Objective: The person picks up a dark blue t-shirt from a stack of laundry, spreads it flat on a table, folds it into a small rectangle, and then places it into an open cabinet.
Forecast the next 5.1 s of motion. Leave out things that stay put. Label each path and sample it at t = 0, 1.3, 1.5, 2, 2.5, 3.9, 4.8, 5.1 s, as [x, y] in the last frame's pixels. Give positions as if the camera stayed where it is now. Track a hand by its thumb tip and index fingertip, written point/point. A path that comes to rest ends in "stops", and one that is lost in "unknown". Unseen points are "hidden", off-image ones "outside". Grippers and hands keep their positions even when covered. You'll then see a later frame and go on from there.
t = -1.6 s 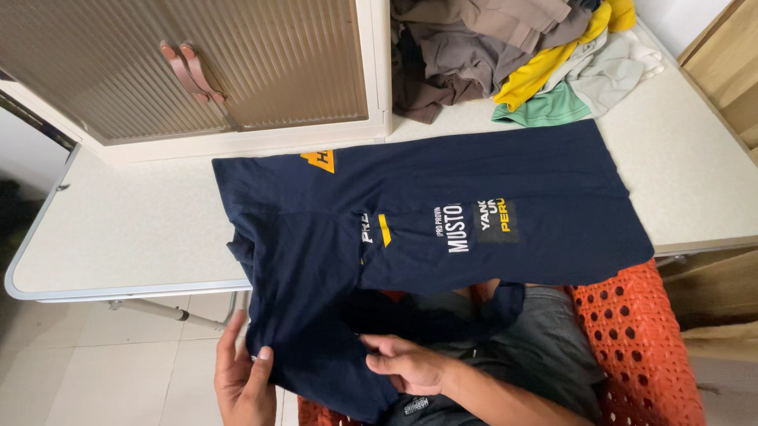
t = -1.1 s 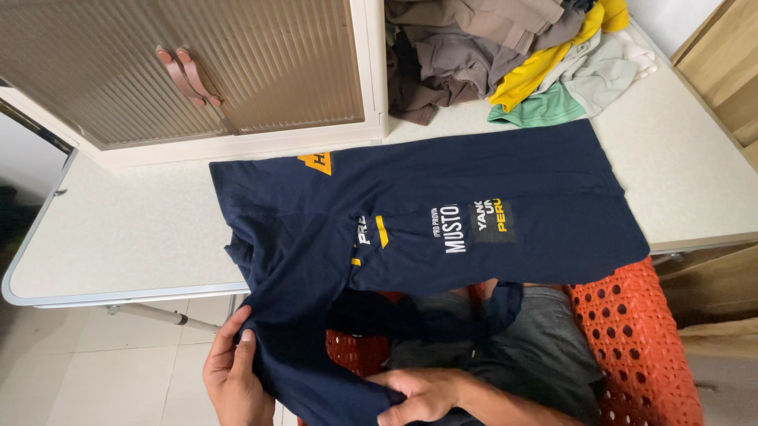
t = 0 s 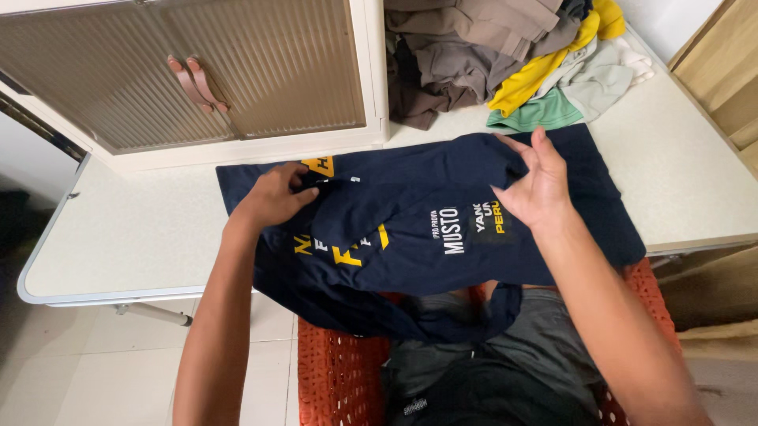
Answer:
dark blue long-sleeve shirt: [409, 217] [406, 217] [405, 219] [407, 221] [407, 219] [420, 218] stops
left hand: [312, 192]/[301, 173] [270, 199]/[269, 198] [265, 205]/[264, 209] [264, 181]/[264, 189] [339, 237]/[329, 231] [272, 186]/[264, 189] [267, 174]/[255, 176] [350, 241]/[331, 221]
right hand: [539, 132]/[496, 133] [514, 145]/[525, 131] [519, 136]/[531, 128] [552, 113]/[546, 114] [533, 129]/[542, 128] [572, 135]/[587, 140] [598, 140]/[614, 159] [592, 142]/[611, 149]

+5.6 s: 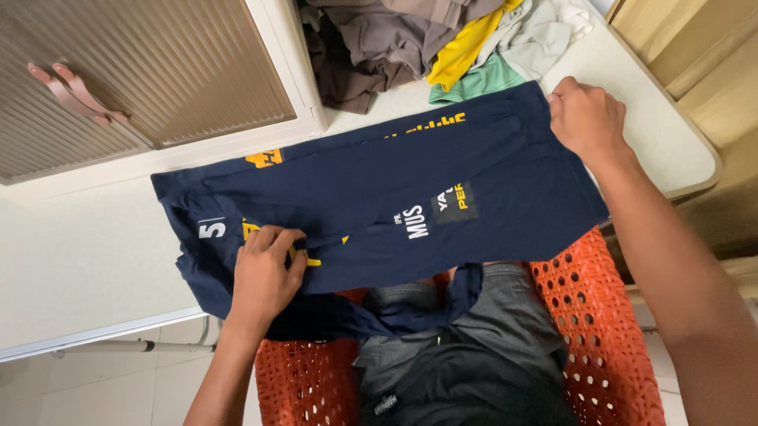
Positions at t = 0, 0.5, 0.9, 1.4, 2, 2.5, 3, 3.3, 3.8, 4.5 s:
left hand: [301, 253]/[301, 237] [299, 255]/[298, 240] [300, 255]/[300, 240] [253, 301]/[231, 277] [267, 318]/[242, 314] [197, 324]/[208, 305] [217, 361]/[187, 323] [167, 328]/[179, 302] [166, 287]/[178, 266] [220, 282]/[192, 248]
right hand: [553, 104]/[563, 104] [574, 157]/[567, 145] [590, 159]/[584, 155] [555, 217]/[574, 216] [569, 247]/[571, 249] [602, 222]/[596, 225] [622, 233]/[631, 222] [641, 193]/[632, 172] [608, 142]/[607, 140] [567, 135]/[585, 135]

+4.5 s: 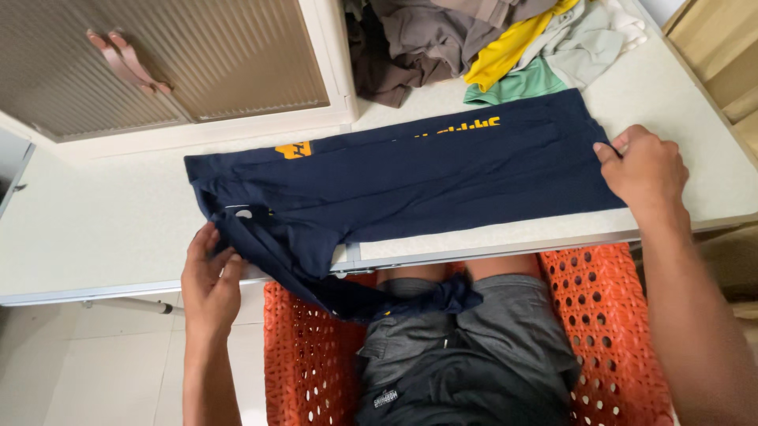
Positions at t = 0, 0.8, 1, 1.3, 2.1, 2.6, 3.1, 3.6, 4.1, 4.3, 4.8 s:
dark blue long-sleeve shirt: [409, 189] [403, 176] [397, 176] [404, 177] [401, 177] [396, 180] [396, 181] [403, 180] [402, 180] [401, 183] [398, 188]
left hand: [236, 258]/[213, 222] [214, 231]/[216, 210] [210, 205]/[212, 198] [230, 191]/[218, 184] [186, 206]/[188, 217] [201, 215]/[193, 223] [197, 217]/[192, 223] [218, 202]/[201, 195] [269, 152]/[257, 150] [266, 157]/[253, 158] [268, 158]/[255, 159]
right hand: [601, 145]/[621, 147] [386, 320]/[384, 311] [402, 198]/[395, 199] [418, 77]/[428, 79] [326, 181]/[345, 180] [384, 193]/[401, 182] [406, 203]/[400, 181] [402, 187]/[411, 174] [405, 167]/[421, 154] [426, 174]/[446, 152] [563, 140]/[577, 137]

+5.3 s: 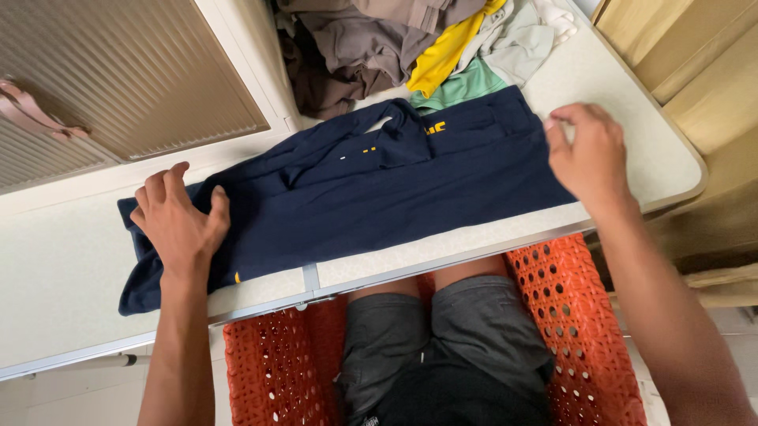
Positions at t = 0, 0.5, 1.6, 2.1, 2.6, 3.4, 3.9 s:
left hand: [223, 192]/[195, 171] [289, 229]/[252, 189] [248, 239]/[217, 211] [248, 237]/[216, 209] [268, 190]/[235, 147] outside [364, 7]/outside
right hand: [544, 126]/[553, 123] [493, 201]/[504, 146] unknown

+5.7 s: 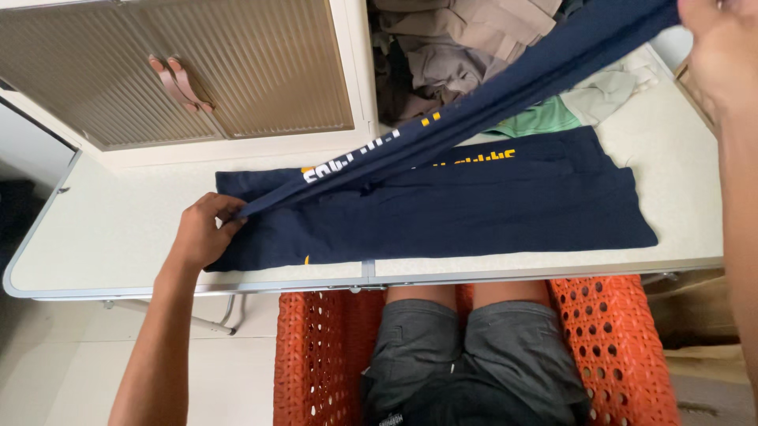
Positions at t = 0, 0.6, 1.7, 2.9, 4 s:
left hand: [242, 221]/[242, 207] [235, 266]/[240, 255] [373, 169]/[366, 169] [363, 177]/[360, 177] [391, 256]/[395, 247]
right hand: [678, 20]/[672, 11] [635, 177]/[628, 187] [612, 223]/[607, 203] [629, 177]/[630, 184] [613, 238]/[601, 215]

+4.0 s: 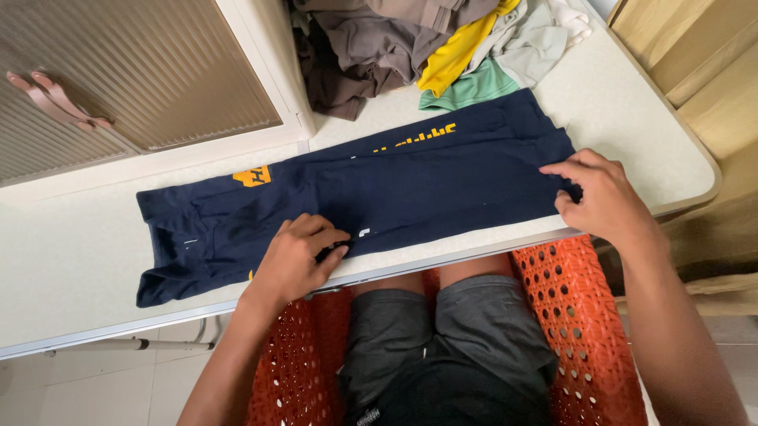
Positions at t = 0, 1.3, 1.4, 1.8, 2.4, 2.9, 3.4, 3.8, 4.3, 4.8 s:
left hand: [341, 248]/[343, 237] [302, 217]/[277, 179] [266, 223]/[244, 192] [161, 290]/[157, 248] [149, 232]/[151, 205] [169, 239]/[179, 234] [199, 205]/[198, 189] [189, 193]/[190, 196] [151, 294]/[156, 278] [133, 308]/[142, 290]
right hand: [561, 192]/[546, 171] [449, 166]/[451, 129] [451, 165]/[453, 128] [451, 164]/[454, 129] [449, 163]/[452, 128] [446, 162]/[450, 128] [428, 164]/[436, 127] [281, 212]/[278, 185] [240, 257]/[234, 250] [264, 265]/[251, 258]

